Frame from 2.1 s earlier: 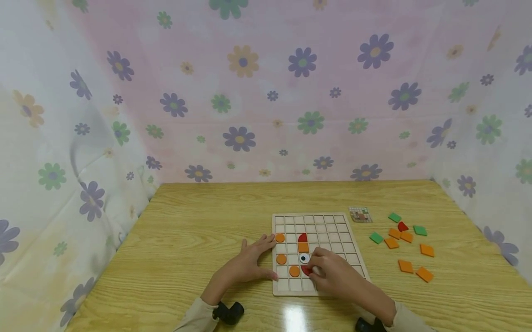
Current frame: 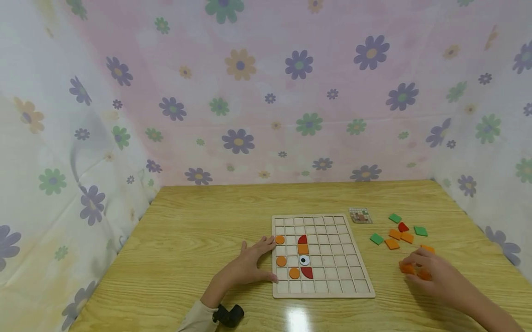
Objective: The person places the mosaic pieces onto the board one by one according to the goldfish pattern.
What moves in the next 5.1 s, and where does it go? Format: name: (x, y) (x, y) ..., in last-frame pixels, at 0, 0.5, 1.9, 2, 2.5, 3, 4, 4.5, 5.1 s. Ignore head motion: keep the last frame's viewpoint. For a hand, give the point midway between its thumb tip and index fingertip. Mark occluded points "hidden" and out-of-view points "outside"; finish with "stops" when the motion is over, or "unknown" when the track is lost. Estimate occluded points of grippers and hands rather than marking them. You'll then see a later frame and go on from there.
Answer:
orange square tile: (424, 275) (429, 276) (372, 265) (369, 265) (354, 270) (340, 271) (319, 272) stops
right hand: (409, 274) (431, 279) (375, 268) (371, 269) (358, 273) (344, 275) (323, 277) (322, 275) (346, 268)

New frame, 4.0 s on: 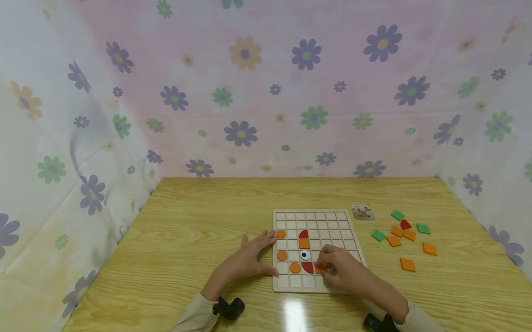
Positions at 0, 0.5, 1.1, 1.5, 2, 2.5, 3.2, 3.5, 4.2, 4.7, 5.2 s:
orange square tile: (407, 265) (407, 265) (407, 265) (407, 265) (407, 265) (407, 265) (406, 264) (404, 264) (386, 263) (373, 262) (357, 262)
right hand: (325, 273) (324, 271) (348, 265) (359, 262) (377, 261) (398, 266) (410, 269) (408, 270) (388, 266) (376, 264) (357, 265)

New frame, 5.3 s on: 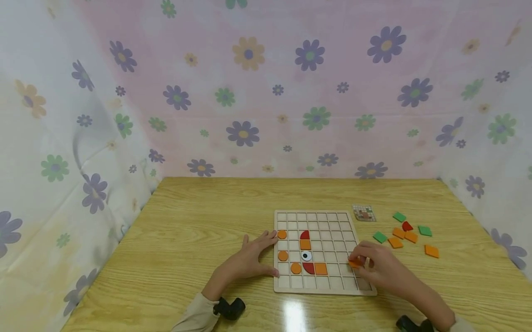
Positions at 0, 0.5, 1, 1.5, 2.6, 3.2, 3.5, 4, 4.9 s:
orange square tile: (355, 264) (343, 266) (337, 268) stops
right hand: (357, 267) (347, 269) (342, 272) (339, 274) (336, 275) (357, 262) (365, 257) (381, 252) (399, 248)

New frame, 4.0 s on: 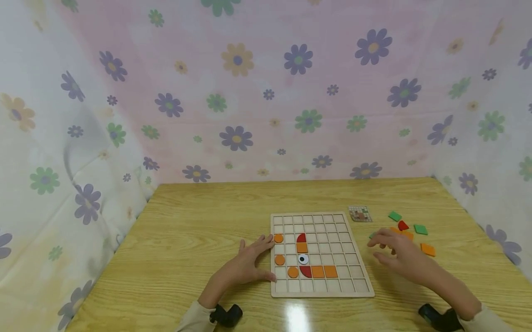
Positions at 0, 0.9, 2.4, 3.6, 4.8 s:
orange square tile: (391, 242) (391, 242) (391, 242) (354, 246) (328, 253)
right hand: (376, 253) (395, 248) (395, 247) (358, 250) (333, 256)

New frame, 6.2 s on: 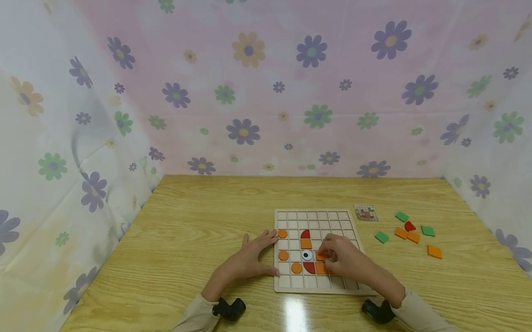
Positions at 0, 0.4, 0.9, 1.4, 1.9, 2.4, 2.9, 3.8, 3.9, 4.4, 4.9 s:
orange square tile: (435, 251) (435, 251) (435, 251) (435, 251) (435, 251) (435, 251) (435, 252) (434, 255) (434, 254) (431, 256) (416, 258)
right hand: (328, 260) (325, 259) (326, 258) (343, 257) (364, 256) (385, 254) (409, 255) (427, 261) (429, 260) (428, 262) (414, 262)

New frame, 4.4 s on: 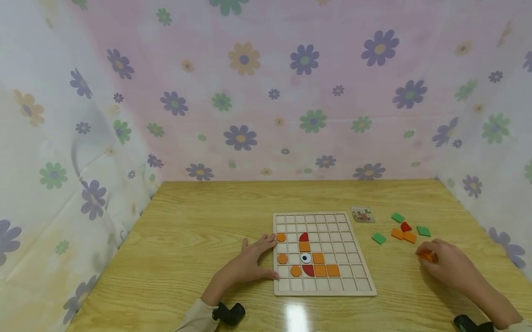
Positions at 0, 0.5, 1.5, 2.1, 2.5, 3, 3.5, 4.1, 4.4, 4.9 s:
orange square tile: (426, 255) (412, 257) (367, 250) (350, 254) (336, 255) (330, 257) stops
right hand: (424, 261) (411, 261) (366, 252) (349, 259) (336, 260) (331, 262) (345, 256) (373, 248) (384, 243) (403, 238)

